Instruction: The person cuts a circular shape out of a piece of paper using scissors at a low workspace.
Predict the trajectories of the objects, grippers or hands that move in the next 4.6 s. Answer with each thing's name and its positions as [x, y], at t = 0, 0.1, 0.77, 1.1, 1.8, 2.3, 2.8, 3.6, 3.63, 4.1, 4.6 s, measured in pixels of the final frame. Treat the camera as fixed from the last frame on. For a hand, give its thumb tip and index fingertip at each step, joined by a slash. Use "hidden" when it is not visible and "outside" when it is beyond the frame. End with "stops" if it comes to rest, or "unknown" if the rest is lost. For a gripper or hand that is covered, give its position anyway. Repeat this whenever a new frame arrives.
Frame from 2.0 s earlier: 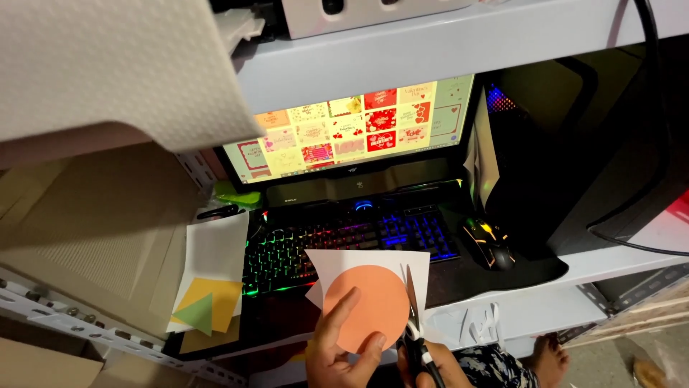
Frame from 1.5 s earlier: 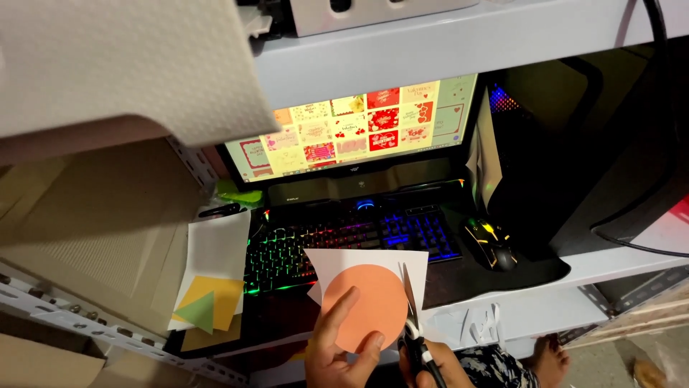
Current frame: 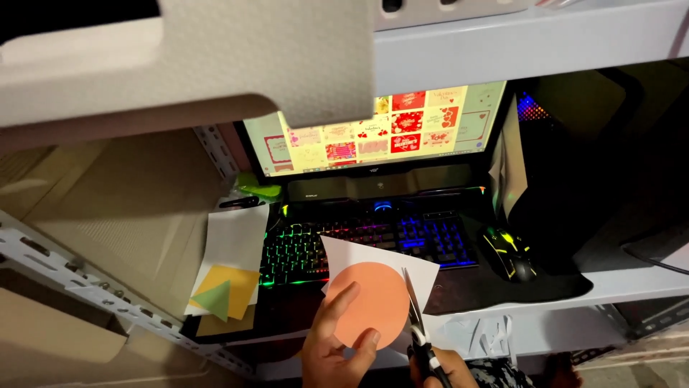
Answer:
orange paper circle: [368, 305] [367, 305] [362, 304] [360, 304] [357, 303] [354, 303] [349, 304] [348, 301] [351, 303] [363, 309] [365, 310]
left hand: [373, 343]/[363, 292] [372, 342]/[361, 292] [366, 341]/[349, 290] [363, 341]/[347, 290] [357, 339]/[342, 288] [350, 338]/[337, 288] [342, 338]/[333, 289] [353, 329]/[336, 283] [355, 329]/[337, 283] [364, 339]/[355, 288] [364, 340]/[358, 288]

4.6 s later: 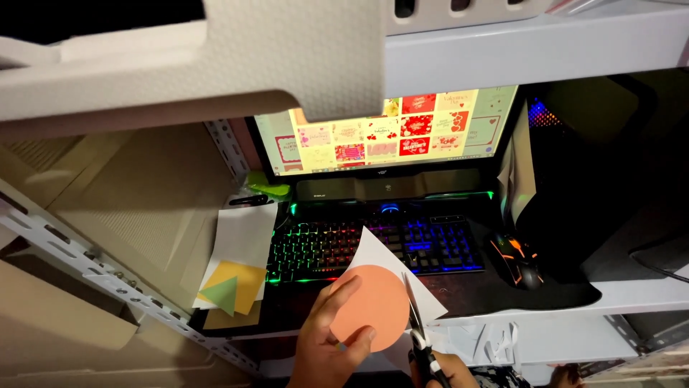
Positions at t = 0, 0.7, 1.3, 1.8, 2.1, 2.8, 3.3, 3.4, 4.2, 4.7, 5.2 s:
left hand: [368, 337]/[363, 286] [373, 339]/[368, 289] [370, 340]/[363, 288] [368, 338]/[361, 287] [367, 338]/[358, 285] [363, 335]/[356, 285] [357, 336]/[353, 285] [357, 336]/[353, 285] [356, 333]/[346, 282] [381, 335]/[365, 295] [383, 335]/[369, 294]
right hand: [433, 380]/[415, 378] [433, 379]/[415, 376] [433, 379]/[412, 374] [432, 379]/[422, 382] [433, 379]/[417, 378] [427, 377]/[414, 372] [426, 380]/[415, 375] [426, 381]/[414, 373] [428, 381]/[413, 373] [416, 377]/[406, 370] [422, 379]/[412, 376]

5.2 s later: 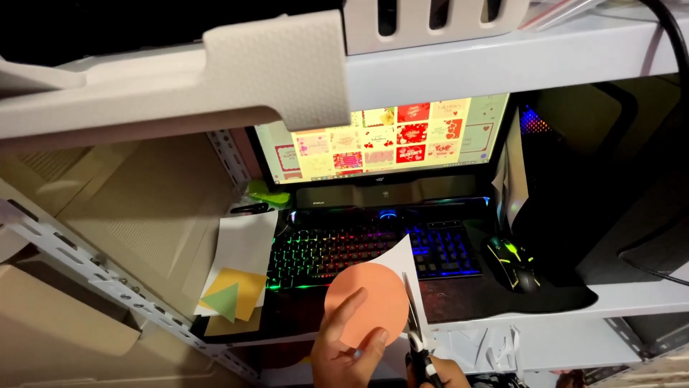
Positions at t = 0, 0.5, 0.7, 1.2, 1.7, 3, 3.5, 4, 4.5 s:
right hand: [422, 383]/[413, 382] [425, 384]/[416, 386] [424, 384]/[416, 386] [423, 383]/[416, 382] [419, 386]/[414, 377] [419, 382]/[412, 378] [422, 382]/[416, 382] [420, 383]/[410, 366] [419, 382]/[410, 367]

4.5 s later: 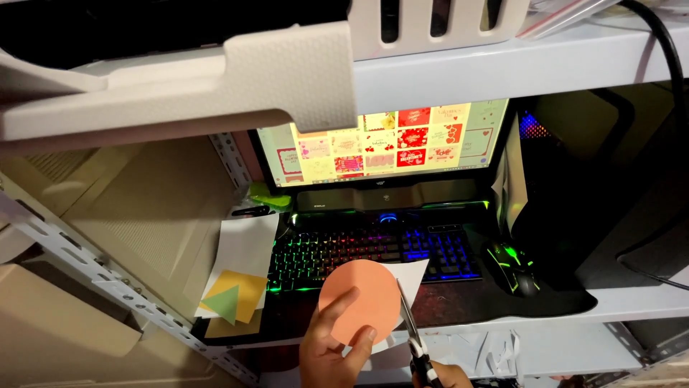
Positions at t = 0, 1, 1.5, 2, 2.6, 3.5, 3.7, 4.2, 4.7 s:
right hand: [419, 387]/[410, 371] [425, 381]/[419, 383] [423, 385]/[414, 372] [422, 377]/[414, 370] [418, 383]/[411, 374] [422, 382]/[412, 370] stops

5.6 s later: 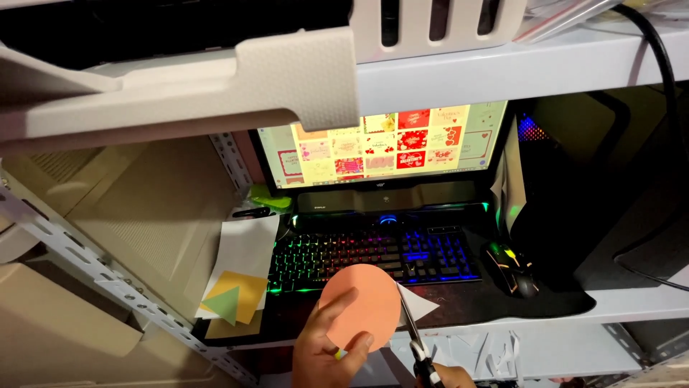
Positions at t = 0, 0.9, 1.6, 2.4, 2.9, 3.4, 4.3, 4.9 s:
left hand: [367, 342]/[357, 300] [371, 345]/[364, 300] [366, 344]/[359, 299] [359, 345]/[347, 298] [362, 345]/[352, 299] [365, 344]/[356, 300] [360, 347]/[352, 299] [352, 344]/[344, 296]

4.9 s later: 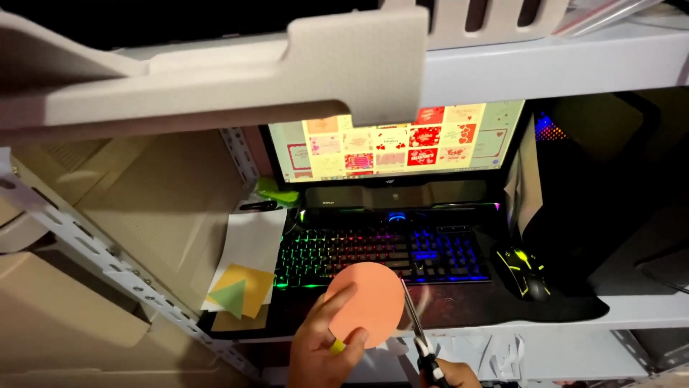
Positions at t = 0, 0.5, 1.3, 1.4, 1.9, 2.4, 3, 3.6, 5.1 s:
orange paper circle: [364, 304] [373, 295] [389, 311] [389, 312] [389, 311] [389, 313] [389, 312] [390, 311] [382, 310]
black and white scissors: [421, 343] [438, 326] [433, 340] [432, 341] [434, 343] [434, 343] [436, 342] [435, 340] [431, 346]
left hand: [359, 341]/[352, 293] [375, 334]/[359, 291] [395, 352]/[371, 312] [395, 353]/[373, 311] [394, 352]/[373, 310] [394, 353]/[374, 312] [394, 353]/[376, 310] [395, 352]/[375, 310] [385, 347]/[368, 310]
right hand: [425, 385]/[420, 374] [442, 375]/[421, 363] outside/[418, 379] outside/[418, 379] outside outside outside outside outside

